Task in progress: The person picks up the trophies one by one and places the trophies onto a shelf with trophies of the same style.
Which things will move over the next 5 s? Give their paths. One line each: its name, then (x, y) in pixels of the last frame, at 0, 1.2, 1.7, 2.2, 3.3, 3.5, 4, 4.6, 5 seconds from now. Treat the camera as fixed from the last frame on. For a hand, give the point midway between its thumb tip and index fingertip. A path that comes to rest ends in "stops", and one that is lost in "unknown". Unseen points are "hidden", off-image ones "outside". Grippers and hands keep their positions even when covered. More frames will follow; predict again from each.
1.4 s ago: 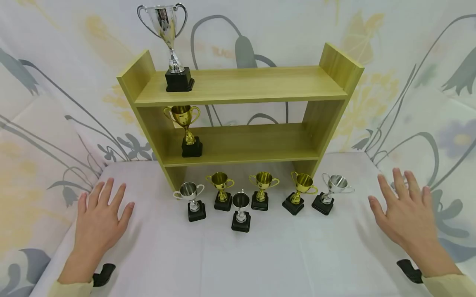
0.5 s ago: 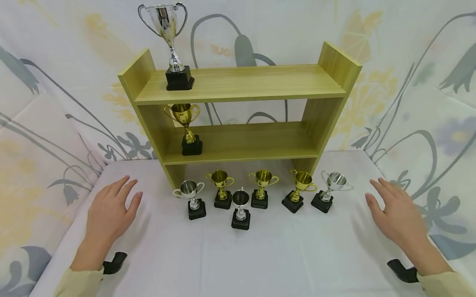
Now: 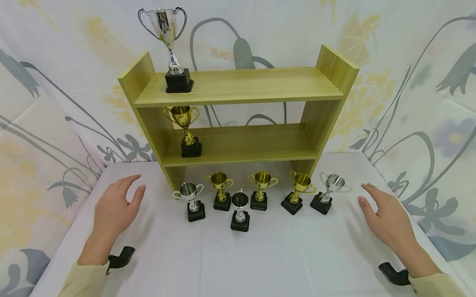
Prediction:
left hand: (145, 181) (154, 161) (162, 155) (165, 152) stops
right hand: (362, 190) (352, 192) (342, 192) (334, 194) (330, 194) stops

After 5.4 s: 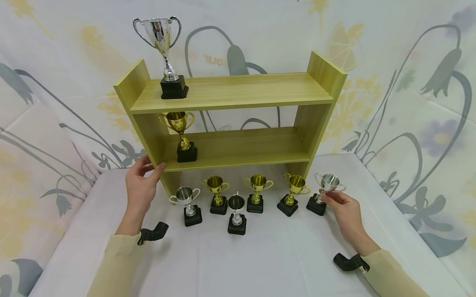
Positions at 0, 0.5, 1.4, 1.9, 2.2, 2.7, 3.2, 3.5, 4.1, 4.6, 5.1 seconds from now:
silver trophy with black base: (323, 194) (324, 194) (330, 190) (332, 188) (336, 185) (338, 181) (342, 176) (344, 172) (339, 168) (331, 164) (323, 155)
right hand: (322, 193) (322, 193) (328, 190) (331, 188) (335, 185) (336, 182) (340, 177) (341, 174) (336, 171) (329, 166) (322, 158)

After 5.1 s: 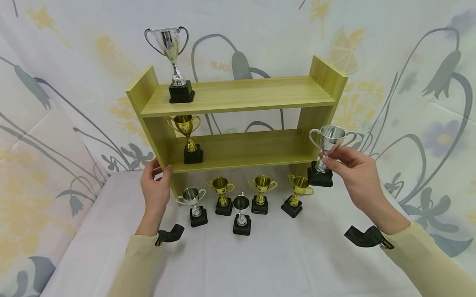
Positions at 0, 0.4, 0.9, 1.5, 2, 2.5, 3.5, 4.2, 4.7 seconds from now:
silver trophy with black base: (326, 155) (317, 148) (310, 144) (305, 140) (301, 140) (297, 139) (278, 127) (271, 113) (269, 104)
right hand: (324, 158) (315, 152) (308, 150) (304, 145) (299, 145) (297, 142) (278, 128) (271, 114) (268, 104)

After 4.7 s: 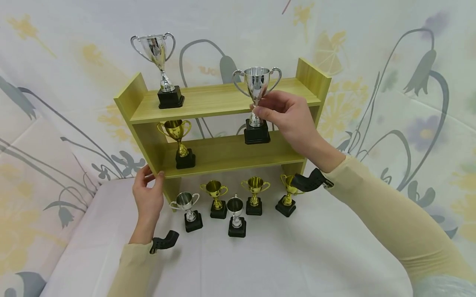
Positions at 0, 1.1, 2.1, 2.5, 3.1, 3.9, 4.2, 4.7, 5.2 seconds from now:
silver trophy with black base: (257, 106) (241, 87) (234, 69) (228, 65) (222, 63) (207, 69) stops
right hand: (257, 106) (241, 88) (235, 70) (229, 64) (222, 62) (208, 66) (206, 67) stops

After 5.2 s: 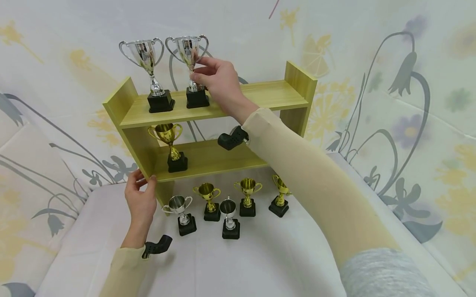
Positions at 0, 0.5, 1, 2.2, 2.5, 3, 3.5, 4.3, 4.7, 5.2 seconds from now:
right hand: (193, 69) (193, 69) (196, 69) (212, 76) (213, 83) (220, 93) (228, 114) (235, 152) (236, 165) (236, 182)

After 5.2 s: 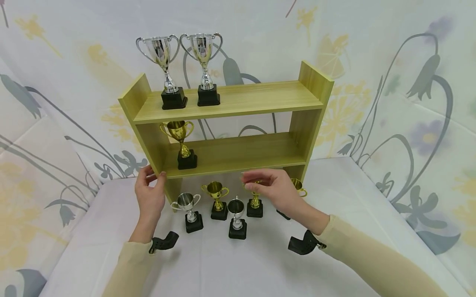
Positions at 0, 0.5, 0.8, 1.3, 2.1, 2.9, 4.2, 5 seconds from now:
right hand: (246, 182) (248, 195) (246, 201) (246, 207) (249, 207) (246, 213) (238, 221) (238, 221)

